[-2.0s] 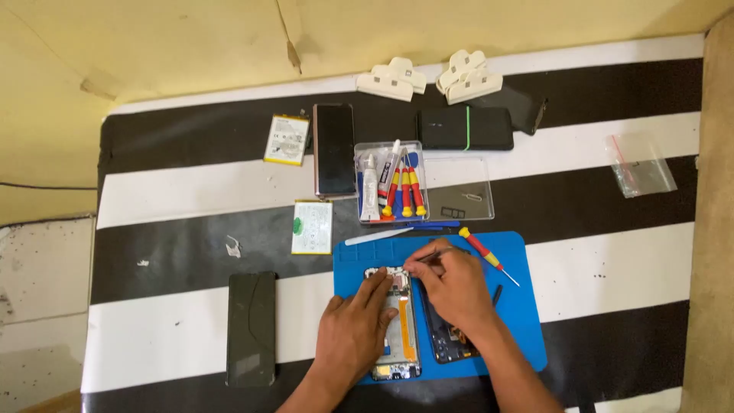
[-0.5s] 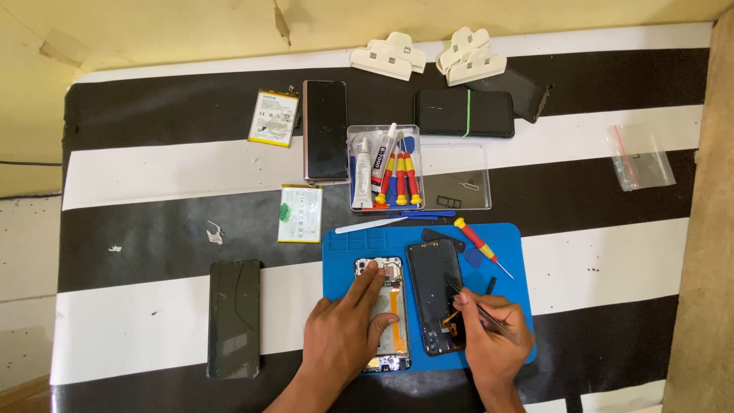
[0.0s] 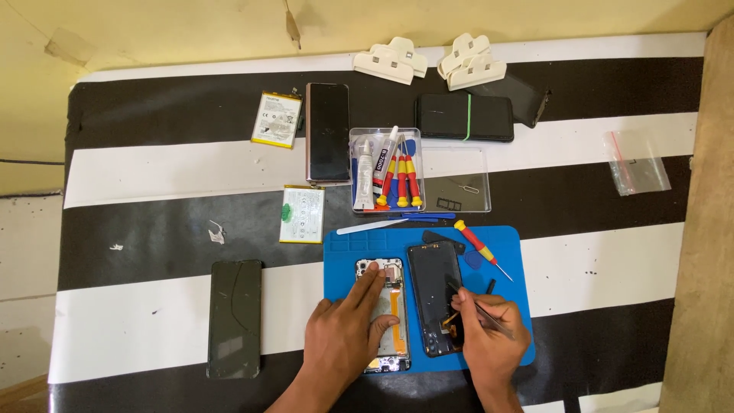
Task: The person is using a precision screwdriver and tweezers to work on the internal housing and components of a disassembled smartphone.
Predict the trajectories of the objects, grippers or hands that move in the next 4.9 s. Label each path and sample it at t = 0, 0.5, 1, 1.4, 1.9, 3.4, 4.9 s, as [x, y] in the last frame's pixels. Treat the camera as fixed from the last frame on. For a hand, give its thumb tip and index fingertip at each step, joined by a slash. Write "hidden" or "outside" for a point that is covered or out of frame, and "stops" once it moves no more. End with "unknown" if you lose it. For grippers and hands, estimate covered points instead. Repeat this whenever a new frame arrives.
metal tweezers: [482, 312] [484, 312] [483, 312] [483, 311] [491, 311] [414, 230] [410, 231]
right hand: [460, 299]/[474, 308] [466, 298]/[478, 305] [462, 298]/[479, 312] [462, 298]/[476, 308] [471, 295]/[485, 308] [397, 242]/[410, 231] [393, 240]/[408, 234]

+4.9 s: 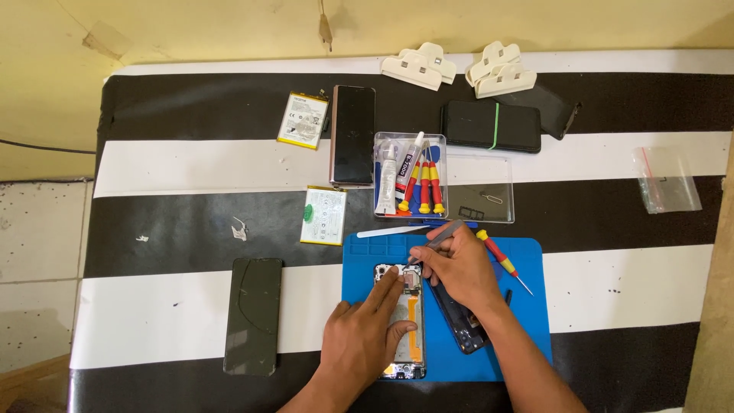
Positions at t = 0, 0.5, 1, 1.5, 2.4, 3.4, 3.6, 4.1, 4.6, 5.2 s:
metal tweezers: [437, 241] [437, 241] [432, 252] [461, 244] [537, 254] stops
red and yellow precision screwdriver: [503, 260] [503, 260] [503, 260] [503, 260] [502, 257] [463, 238] [442, 243] [428, 246] [420, 258] [421, 259]
right hand: [413, 247]/[428, 242] [415, 247]/[428, 242] [409, 261]/[423, 248] [439, 248]/[450, 239] [499, 270]/[507, 250] [450, 251]/[481, 201] [428, 257]/[450, 215] [418, 260]/[436, 219] [415, 269]/[419, 236] [415, 270]/[423, 242]

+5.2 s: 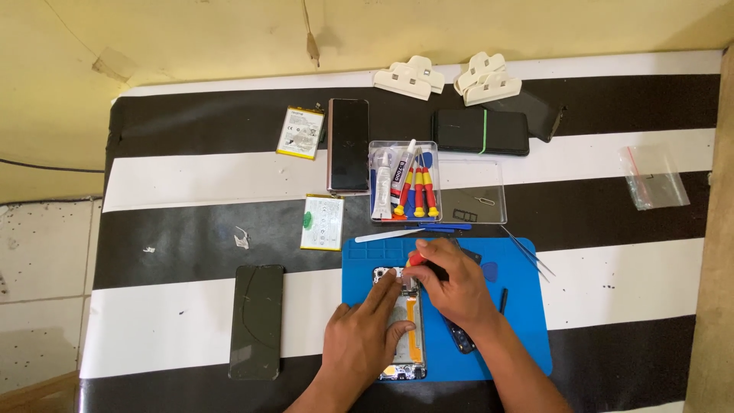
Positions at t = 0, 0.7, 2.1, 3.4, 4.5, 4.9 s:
red and yellow precision screwdriver: [415, 259] [415, 259] [411, 259] [411, 264] [543, 241] [540, 243]
left hand: [414, 323]/[398, 282] [415, 323]/[398, 281] [416, 323]/[398, 282] [408, 321]/[397, 280] [360, 281]/[360, 262] [361, 281]/[360, 261]
right hand: [412, 272]/[417, 244] [409, 273]/[417, 243] [410, 263]/[406, 242] [408, 269]/[401, 265] [521, 243]/[580, 218] [518, 245]/[577, 218]

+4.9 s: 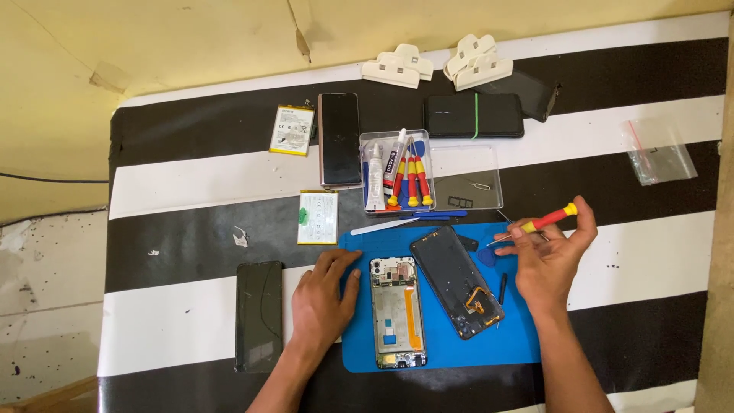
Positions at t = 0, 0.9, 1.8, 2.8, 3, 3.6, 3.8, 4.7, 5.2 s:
red and yellow precision screwdriver: [534, 225] [502, 242] [504, 242] [415, 242] [413, 241] [417, 235] [417, 237] stops
left hand: [358, 273]/[357, 253] [360, 275]/[357, 253] [359, 274]/[358, 253] [373, 272]/[368, 254] stops
right hand: [514, 229]/[571, 197] [487, 256]/[518, 213] [489, 256]/[527, 213] [400, 255]/[435, 213] stops

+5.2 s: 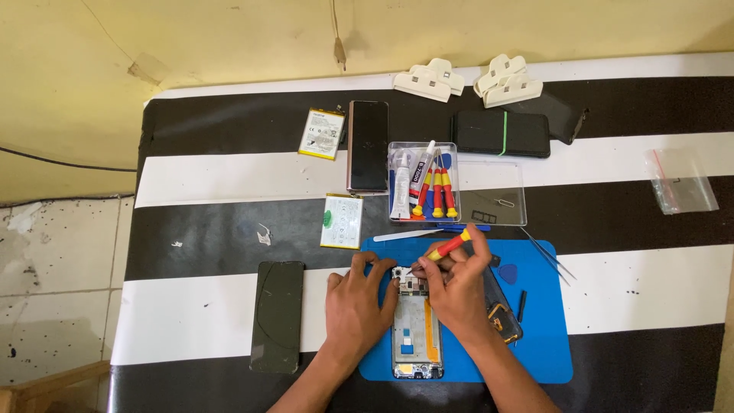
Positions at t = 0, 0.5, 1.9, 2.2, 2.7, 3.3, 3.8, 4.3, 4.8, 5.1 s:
red and yellow precision screwdriver: [439, 252] [417, 266] [417, 267] [413, 266] [411, 269] [406, 268] [413, 262] stops
right hand: [422, 265]/[460, 226] [416, 278]/[427, 254] [423, 271]/[417, 254] [414, 277]/[410, 256] [397, 283]/[411, 258] [405, 279]/[402, 252] [407, 278]/[418, 255] [412, 277]/[415, 253] [415, 273]/[402, 251] [408, 264]/[409, 271]

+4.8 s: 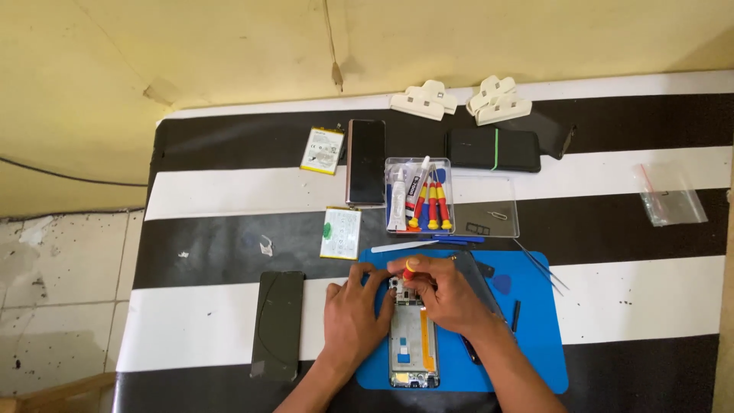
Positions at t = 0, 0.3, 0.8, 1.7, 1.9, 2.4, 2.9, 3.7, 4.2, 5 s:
red and yellow precision screwdriver: [408, 273] [408, 270] [407, 273] [531, 241] [508, 242] [473, 265] [473, 266] [472, 266] [474, 264] [451, 255]
right hand: [412, 282]/[399, 260] [405, 273]/[406, 280] [404, 284]/[395, 261] [507, 248]/[566, 225] [490, 255]/[533, 221] [465, 282]/[476, 237] [466, 280]/[474, 237] [464, 281]/[472, 237] [465, 280]/[478, 235] [435, 269]/[469, 235]

